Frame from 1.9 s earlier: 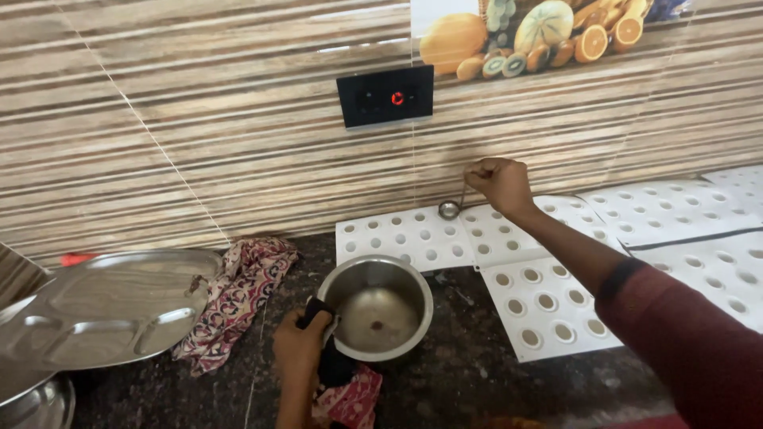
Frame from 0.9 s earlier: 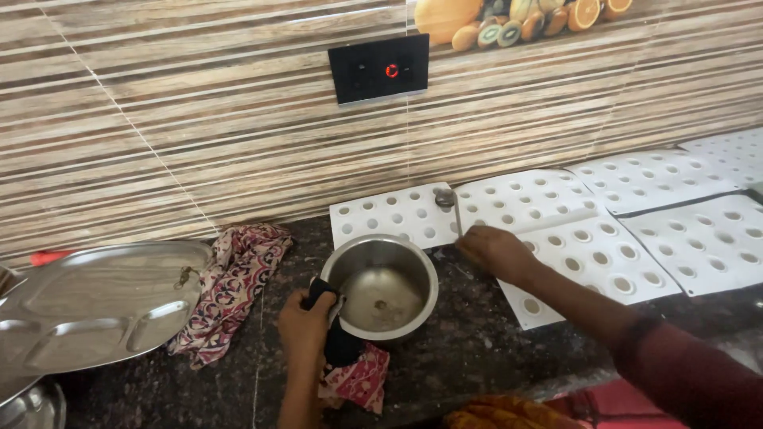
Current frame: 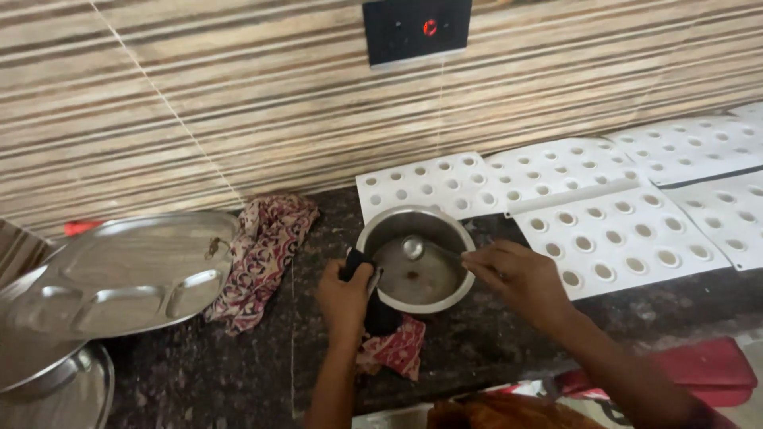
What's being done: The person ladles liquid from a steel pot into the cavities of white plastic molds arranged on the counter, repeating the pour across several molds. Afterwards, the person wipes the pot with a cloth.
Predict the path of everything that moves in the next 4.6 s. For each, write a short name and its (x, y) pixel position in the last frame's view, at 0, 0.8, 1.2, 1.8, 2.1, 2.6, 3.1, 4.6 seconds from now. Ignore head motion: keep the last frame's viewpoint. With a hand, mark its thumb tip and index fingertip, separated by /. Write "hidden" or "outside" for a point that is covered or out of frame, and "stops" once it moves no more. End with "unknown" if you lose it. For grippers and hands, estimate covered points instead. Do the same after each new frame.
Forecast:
small steel ladle: (415, 248) (416, 262) (433, 265) (429, 252) (456, 185) (491, 165) (483, 170) (482, 160)
right hand: (469, 266)/(471, 255) (437, 253)/(433, 237) (434, 250)/(427, 237) (446, 213)/(438, 208) (488, 138)/(481, 131) (492, 142)/(491, 137) (472, 159)/(469, 150) (476, 197)/(468, 189)

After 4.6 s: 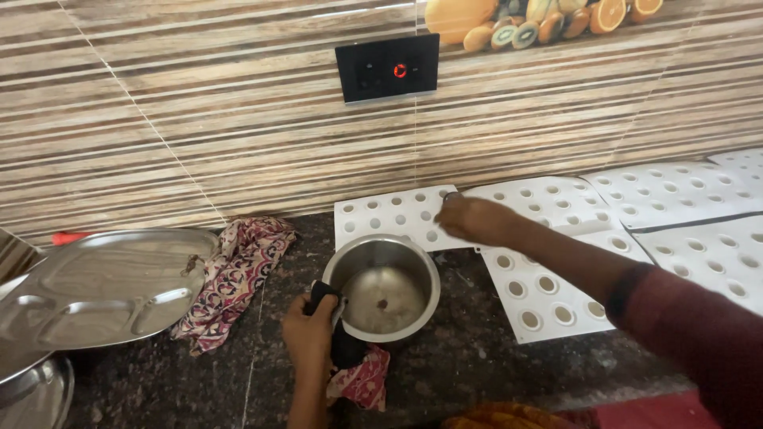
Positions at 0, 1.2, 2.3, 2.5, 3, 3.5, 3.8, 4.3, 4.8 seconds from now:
small steel ladle: (452, 198) (388, 289) (431, 210) (432, 207) (430, 206) (428, 208) (427, 209) (424, 211) (409, 250)
right hand: (445, 233)/(438, 225) (401, 292)/(393, 282) (442, 182)/(436, 175) (433, 186)/(430, 178) (417, 197)/(417, 187) (400, 207)/(394, 201) (388, 220)/(383, 216) (414, 197)/(411, 190) (396, 292)/(390, 283)

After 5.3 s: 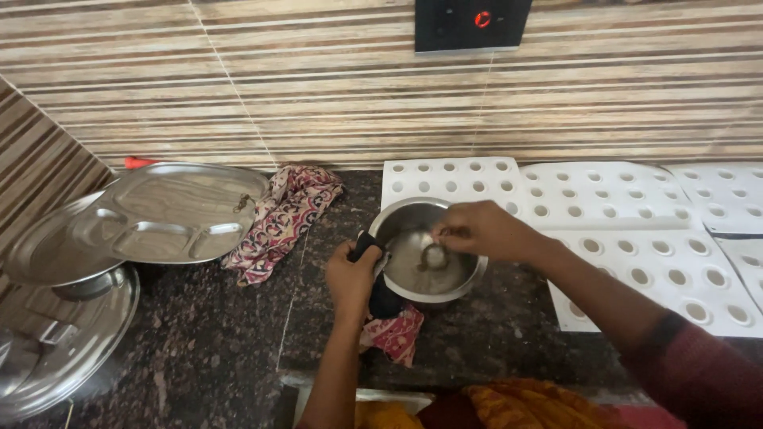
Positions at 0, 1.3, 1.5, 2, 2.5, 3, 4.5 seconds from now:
small steel ladle: (435, 255) (489, 178) (489, 177) (468, 173) (456, 179) stops
steel pot with black handle: (427, 250) (422, 252) (421, 253) (418, 254) (408, 254) stops
left hand: (375, 249)/(371, 251) (370, 253)/(363, 255) (369, 254)/(363, 256) (366, 256)/(360, 256) (356, 258)/(350, 258) (354, 258)/(349, 260) (356, 254)/(350, 252)
right hand: (442, 247)/(435, 235) (481, 149)/(477, 142) (476, 148)/(473, 140) (474, 135)/(473, 125) (458, 147)/(454, 139) (457, 166)/(458, 157) (483, 241)/(484, 229)

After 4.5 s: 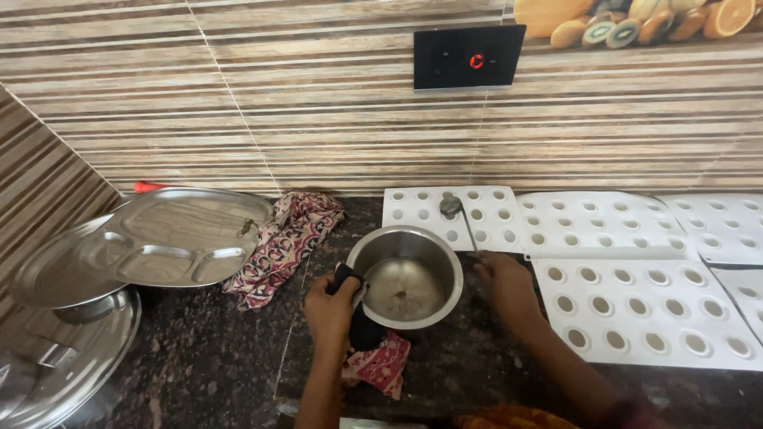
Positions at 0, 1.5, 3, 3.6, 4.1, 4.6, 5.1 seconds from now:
small steel ladle: (452, 206) (428, 274) (463, 195) (461, 194) (433, 201) (431, 201) (429, 210)
right hand: (478, 267)/(479, 255) (463, 231)/(462, 231) (465, 189)/(466, 179) (470, 190)/(473, 181) (453, 191)/(455, 182) (459, 232)/(461, 222) (471, 276)/(466, 262)

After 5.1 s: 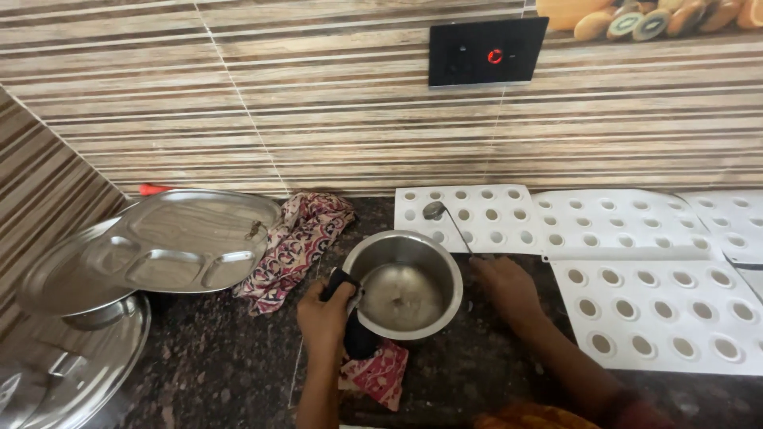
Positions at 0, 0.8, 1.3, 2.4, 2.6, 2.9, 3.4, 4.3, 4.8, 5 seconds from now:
small steel ladle: (435, 211) (405, 289) (389, 289) (406, 270) (419, 236) (440, 213) (447, 208) (444, 208) stops
left hand: (348, 284)/(343, 284) (347, 286)/(337, 281) (349, 288)/(342, 284) (346, 285)/(340, 281) (343, 286)/(339, 285) (343, 288)/(340, 287) (342, 289)/(338, 285) (338, 291)/(335, 288) stops
right hand: (478, 278)/(473, 264) (432, 289)/(425, 272) (425, 286)/(421, 275) (428, 237)/(430, 227) (440, 200)/(442, 197) (451, 190)/(455, 182) (450, 196)/(453, 187) (439, 246)/(434, 232) (449, 263)/(434, 250) (453, 266)/(434, 251)

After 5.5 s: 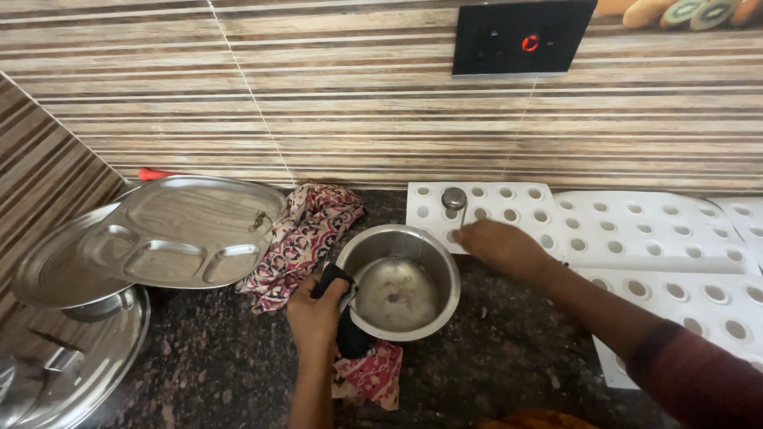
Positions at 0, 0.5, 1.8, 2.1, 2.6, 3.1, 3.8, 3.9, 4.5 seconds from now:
small steel ladle: (454, 199) (417, 224) (410, 236) (425, 198) (428, 195) (425, 193) (424, 199) (422, 199) (401, 190)
steel pot with black handle: (397, 282) (401, 284) (397, 280) (387, 284) (380, 286) (379, 286) stops
left hand: (340, 282)/(337, 279) (342, 281)/(336, 276) (339, 277)/(334, 269) (329, 284)/(322, 282) (324, 287)/(319, 283) (322, 285)/(317, 280) (321, 284)/(317, 283) (320, 284)/(317, 281) (317, 283)/(310, 280)
right hand: (471, 251)/(451, 238) (481, 198)/(479, 196) (444, 194)/(441, 188) (448, 166)/(448, 161) (439, 184)/(441, 176) (432, 201)/(430, 189) (454, 260)/(434, 247) (459, 266)/(438, 252) (478, 183)/(477, 175)

